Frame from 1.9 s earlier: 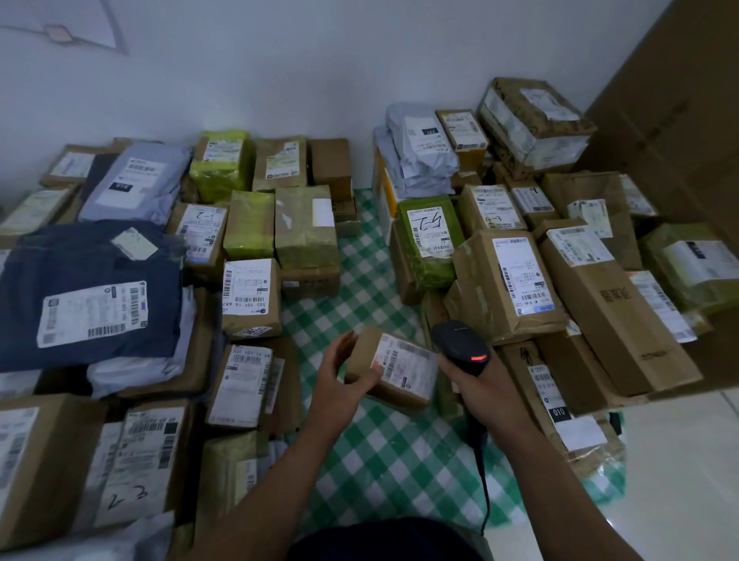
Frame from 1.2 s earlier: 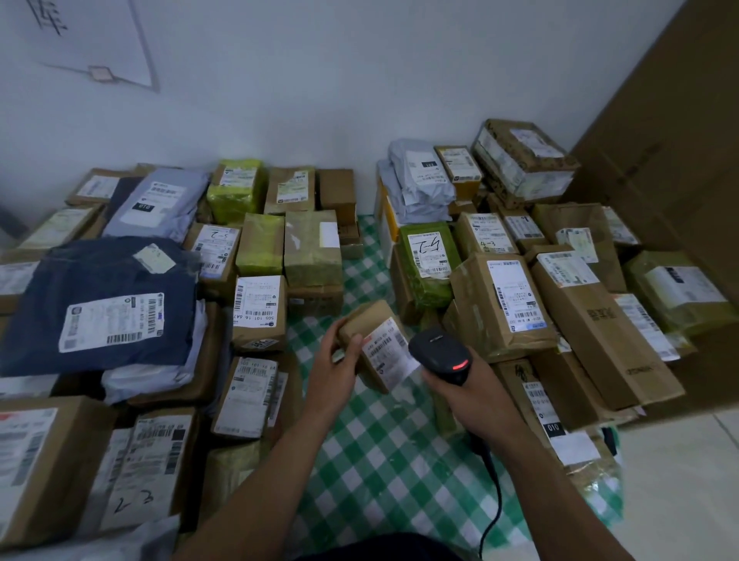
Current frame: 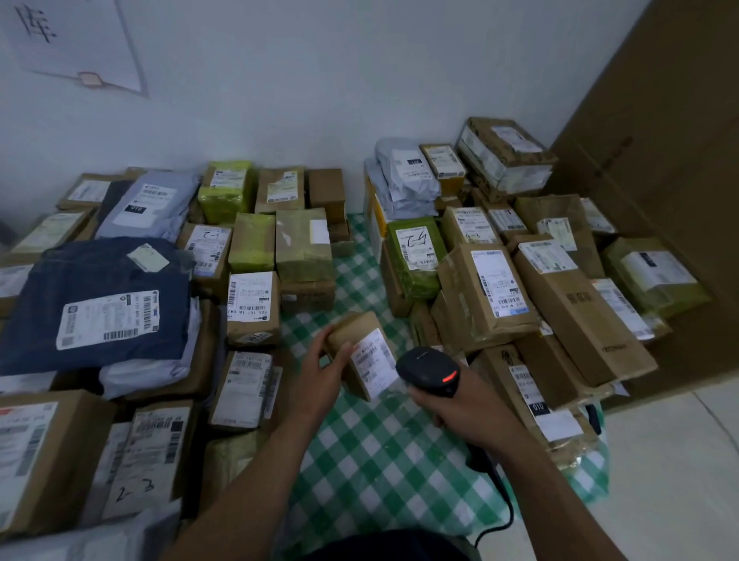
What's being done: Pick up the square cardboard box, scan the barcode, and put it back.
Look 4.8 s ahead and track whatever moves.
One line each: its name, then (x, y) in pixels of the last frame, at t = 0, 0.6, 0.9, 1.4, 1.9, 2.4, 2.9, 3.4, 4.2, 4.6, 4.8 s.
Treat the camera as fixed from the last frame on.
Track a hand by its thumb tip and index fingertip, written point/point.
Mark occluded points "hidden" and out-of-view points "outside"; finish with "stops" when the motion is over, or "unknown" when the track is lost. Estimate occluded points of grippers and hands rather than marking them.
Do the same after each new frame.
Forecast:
black handheld barcode scanner: (431, 375) (510, 438) (517, 450) (438, 424) (350, 398) (366, 388) (391, 375) (392, 388) (399, 389) (502, 398) (527, 407)
small brown box with red-marked label: (364, 355) (462, 465) (471, 462) (472, 470) (473, 479) stops
flat brown box with large white label: (241, 390) (241, 390) (241, 390) (241, 390) (248, 382) (282, 380) (340, 396) (331, 373) (336, 376) (454, 412) (486, 412)
left hand: (354, 340)/(339, 321) (445, 436)/(437, 432) (456, 470)/(446, 458) (360, 419)/(357, 413) (257, 404)/(232, 369) (295, 394)/(257, 350) (355, 404)/(303, 358) (338, 386)/(301, 339) (350, 385)/(302, 332) (449, 425)/(413, 379) (483, 416)/(461, 390)
right hand: (411, 391)/(415, 366) (484, 442)/(492, 433) (493, 457)/(500, 450) (417, 437)/(422, 424) (331, 420)/(334, 396) (348, 406)/(353, 383) (366, 392)/(373, 360) (371, 404)/(373, 385) (378, 405)/(379, 378) (481, 408)/(484, 406) (503, 414)/(508, 415)

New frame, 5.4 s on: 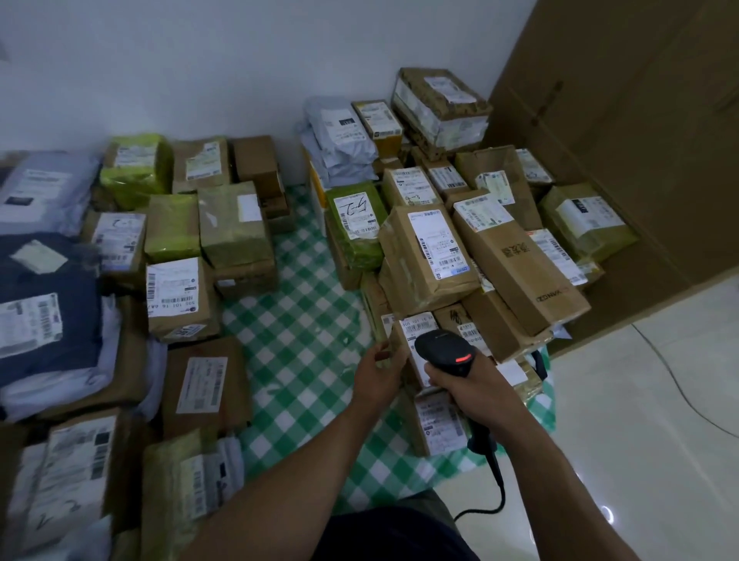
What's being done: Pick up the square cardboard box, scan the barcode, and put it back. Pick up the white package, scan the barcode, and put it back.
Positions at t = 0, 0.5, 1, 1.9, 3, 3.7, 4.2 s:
black handheld barcode scanner: (448, 356) (341, 361) (315, 341) (321, 335) (306, 373) (404, 369) (519, 397)
square brown box with white label and diamond sticker: (180, 297) (180, 297) (184, 296) (280, 350) (245, 336) (344, 388) (409, 433)
left hand: (406, 348)/(392, 346) (228, 374)/(206, 357) (203, 309)/(144, 302) (274, 381)/(248, 362) (264, 370)/(217, 354) (356, 430)/(310, 387) (438, 485)/(381, 438)
right hand: (424, 364)/(431, 351) (322, 377)/(323, 359) (295, 359)/(302, 334) (296, 353)/(309, 318) (284, 392)/(285, 369) (379, 386)/(384, 365) (495, 410)/(498, 395)

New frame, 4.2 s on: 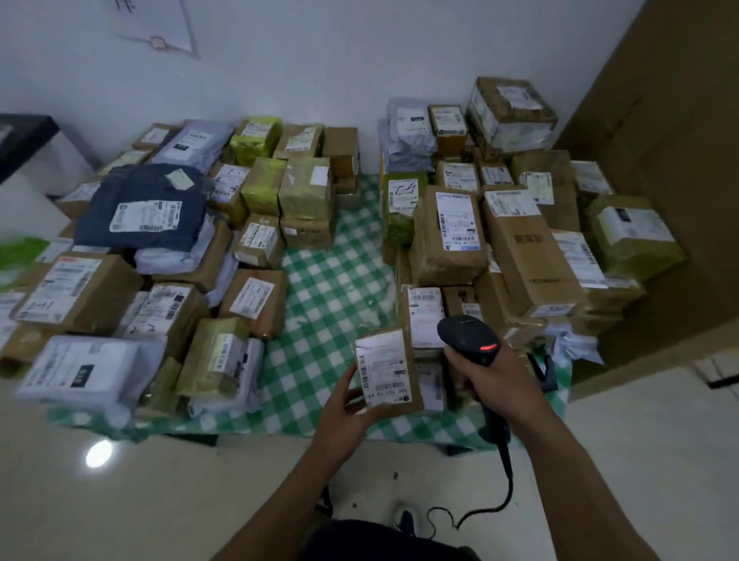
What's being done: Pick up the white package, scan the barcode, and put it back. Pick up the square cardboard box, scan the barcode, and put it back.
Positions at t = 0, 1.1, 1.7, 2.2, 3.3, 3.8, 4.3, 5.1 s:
black handheld barcode scanner: (471, 345) (438, 381) (292, 309) (270, 302) (291, 273) (285, 277) (282, 274) (394, 253)
square brown box with white label and diamond sticker: (386, 370) (417, 381) stops
small yellow-taped cardboard box: (215, 357) (215, 357) (219, 348) (237, 350) (241, 240) (246, 236) (243, 234) (349, 260)
left hand: (391, 409)/(360, 364) (379, 391)/(358, 373) (225, 375)/(216, 343) (245, 365)/(211, 335) (243, 253)/(233, 222) (252, 252)/(241, 219) (253, 252)/(243, 219) (359, 277)/(350, 265)
right hand: (446, 349)/(453, 338) (413, 392)/(416, 370) (271, 323)/(279, 305) (250, 312)/(261, 295) (268, 289)/(288, 264) (261, 291)/(284, 266) (257, 289)/(281, 261) (373, 252)/(385, 249)

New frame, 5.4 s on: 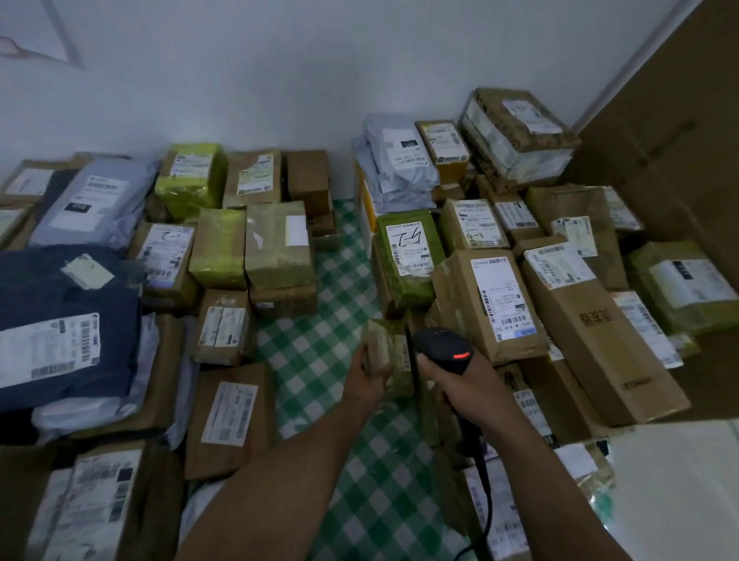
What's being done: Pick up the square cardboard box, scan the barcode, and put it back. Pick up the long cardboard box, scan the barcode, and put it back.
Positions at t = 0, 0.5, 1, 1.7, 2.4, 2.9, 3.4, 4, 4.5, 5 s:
black handheld barcode scanner: (446, 355) (409, 366) (341, 341) (328, 335) (263, 377) (204, 410) (192, 422) (283, 384) (420, 344) (409, 344)
small brown box with taped split label: (224, 327) (224, 327) (225, 323) (259, 351) (190, 379) (157, 365) (144, 373) (224, 380) (384, 355) (393, 353)
left hand: (392, 362)/(368, 342) (305, 383)/(298, 366) (235, 341)/(194, 316) (257, 372)/(233, 344) (179, 402)/(141, 376) (159, 397)/(104, 368) (153, 404)/(92, 376) (187, 393)/(177, 380) (369, 370)/(359, 360) (372, 363)/(373, 369)
right hand: (418, 356)/(428, 342) (380, 373)/(395, 349) (315, 351)/(325, 333) (303, 348)/(317, 317) (231, 404)/(244, 363) (175, 435)/(172, 413) (156, 452)/(161, 424) (249, 402)/(260, 377) (392, 352)/(396, 344) (382, 348)/(388, 333)

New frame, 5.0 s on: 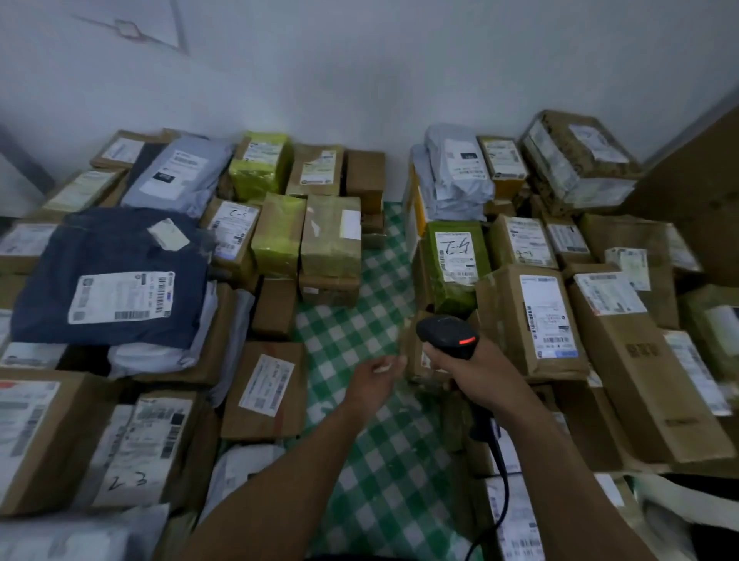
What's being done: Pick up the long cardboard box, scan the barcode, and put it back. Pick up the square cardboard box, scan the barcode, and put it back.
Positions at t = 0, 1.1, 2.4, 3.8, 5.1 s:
black handheld barcode scanner: (450, 342) (386, 227) (263, 259) (74, 263) (130, 300)
long pale-taped cardboard box: (331, 236) (344, 223) (134, 221) outside outside
left hand: (405, 358)/(405, 364) (355, 250)/(319, 229) (123, 259)/(69, 216) (17, 347)/outside outside
right hand: (424, 342)/(430, 330) (363, 229)/(369, 231) (226, 279)/(237, 247) (16, 299)/(30, 226) (67, 337)/(96, 277)

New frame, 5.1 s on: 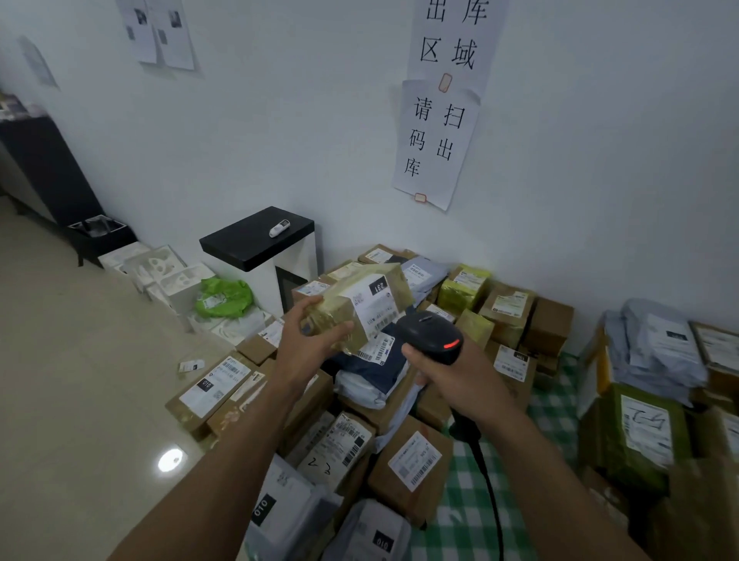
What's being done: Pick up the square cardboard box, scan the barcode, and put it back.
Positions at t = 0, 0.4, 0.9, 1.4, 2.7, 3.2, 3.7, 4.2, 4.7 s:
black handheld barcode scanner: (431, 340) (486, 369) (561, 472) (613, 541) (497, 468) (503, 473) (509, 482) (502, 443) (463, 388)
long pale-taped cardboard box: (363, 305) (438, 362) (502, 456) outside outside outside outside outside hidden
flat square brown box with white label: (412, 466) (412, 466) (412, 466) (412, 466) (418, 496) (446, 507) (455, 501) (429, 409) (383, 317)
left hand: (351, 325)/(325, 297) (428, 390)/(390, 354) (477, 469)/(472, 433) outside/(507, 560) (446, 514)/(395, 460) (452, 505)/(427, 481) (452, 505)/(435, 471) (424, 447)/(406, 404) (361, 346)/(350, 302)
right hand: (403, 345)/(415, 323) (460, 366)/(476, 344) (533, 459)/(553, 448) (580, 523)/(598, 511) (474, 467)/(486, 458) (479, 464)/(485, 466) (486, 461)/(491, 477) (477, 441)/(488, 427) (433, 392)/(446, 363)

